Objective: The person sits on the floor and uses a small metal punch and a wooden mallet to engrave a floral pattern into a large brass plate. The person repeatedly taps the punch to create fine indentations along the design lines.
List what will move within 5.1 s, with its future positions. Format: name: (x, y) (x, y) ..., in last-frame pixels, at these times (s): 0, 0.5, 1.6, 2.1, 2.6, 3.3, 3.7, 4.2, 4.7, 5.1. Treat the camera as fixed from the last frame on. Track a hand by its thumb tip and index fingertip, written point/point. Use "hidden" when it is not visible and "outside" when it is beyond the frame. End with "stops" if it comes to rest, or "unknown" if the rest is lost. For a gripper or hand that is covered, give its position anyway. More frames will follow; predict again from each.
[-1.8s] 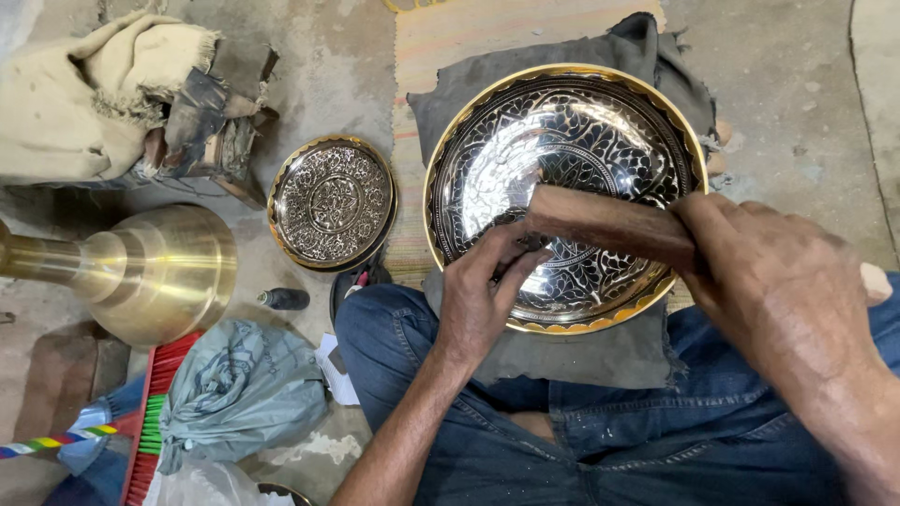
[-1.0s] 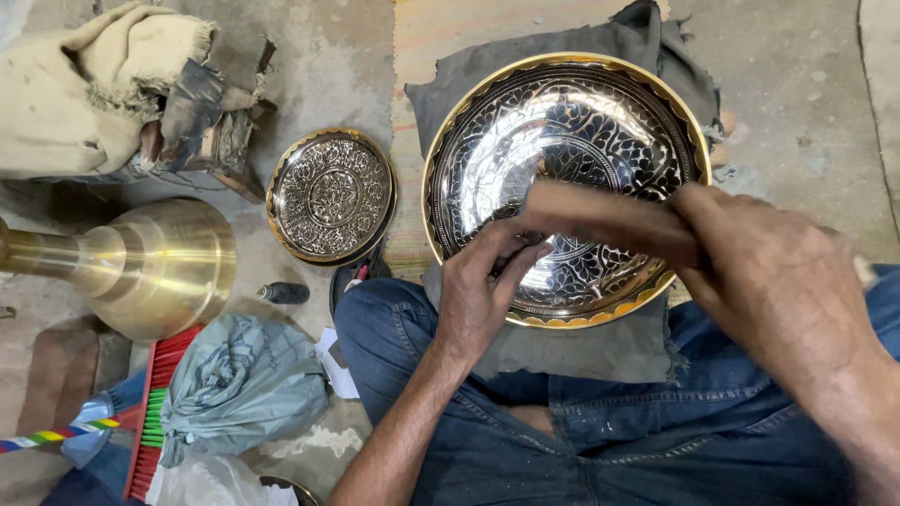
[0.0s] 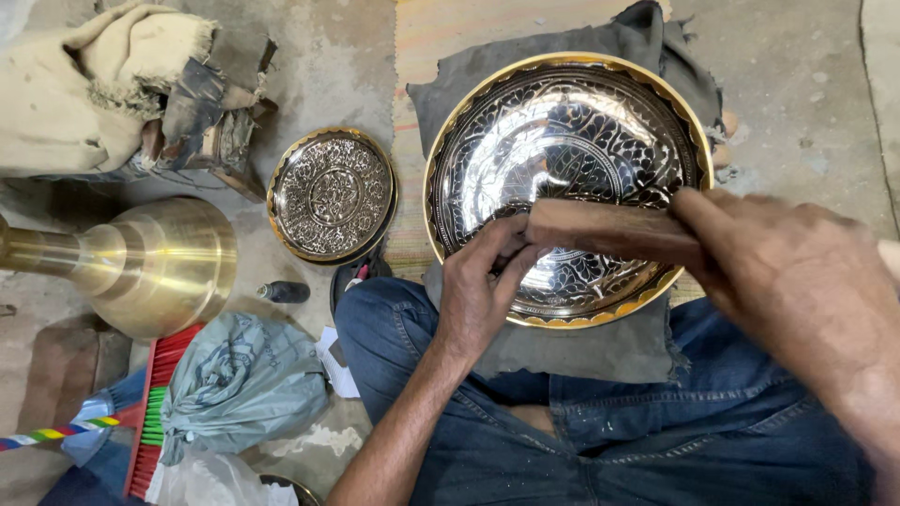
wooden mallet stick: (661, 236) (657, 238) (647, 241) (646, 242) (653, 260) (646, 257) (653, 236) (653, 238) (699, 217) (694, 186)
right hand: (699, 253)/(702, 226) (690, 262)/(694, 219) (666, 276)/(680, 247) (674, 283)/(689, 244) (673, 289)/(684, 255) (670, 290)/(679, 248) (672, 262)/(680, 212) (682, 286)/(696, 236) (670, 255)/(707, 213) (692, 228)/(730, 185)

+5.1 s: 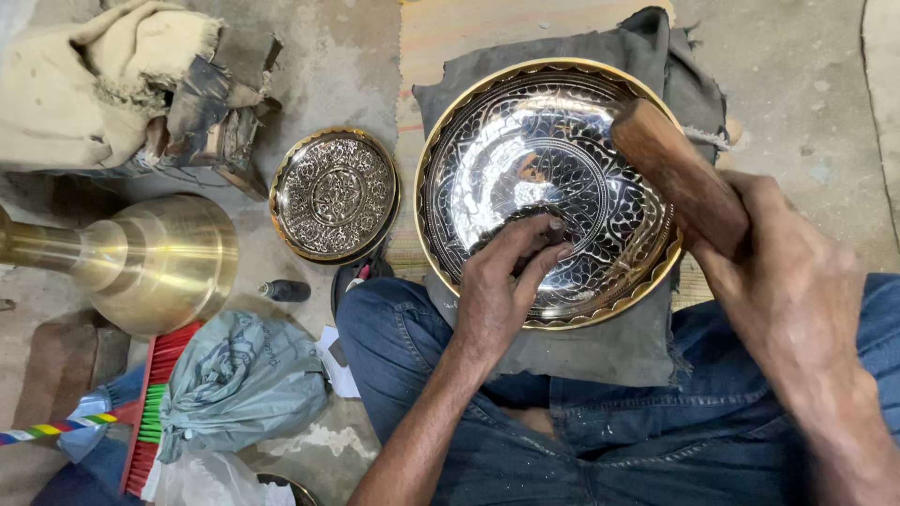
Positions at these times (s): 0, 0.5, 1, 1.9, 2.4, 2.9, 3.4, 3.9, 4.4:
wooden mallet stick: (696, 193) (671, 243) (672, 243) (671, 243) (671, 242) (672, 244) (662, 247) (663, 233) (661, 220)
right hand: (693, 234)/(731, 192) (694, 274)/(700, 218) (705, 265)/(714, 239) (695, 262)/(705, 228) (699, 263)/(711, 233) (709, 270)/(722, 245) (679, 274)/(691, 243) (682, 265)/(699, 230) (676, 275)/(703, 229)

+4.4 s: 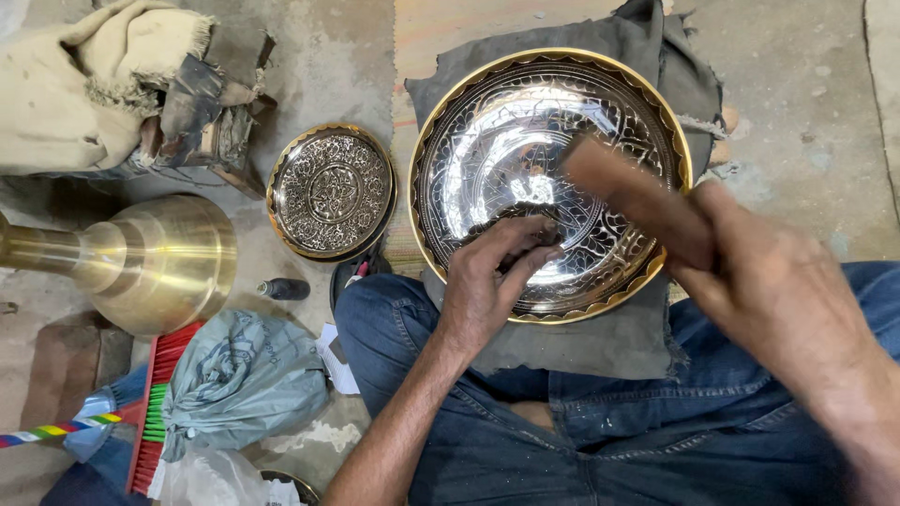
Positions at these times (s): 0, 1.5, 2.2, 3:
wooden mallet stick: (661, 211) (671, 255) (738, 175) (663, 240)
right hand: (677, 266)/(703, 219) (699, 274)/(707, 242) (696, 233)/(749, 205) (694, 282)/(710, 242)

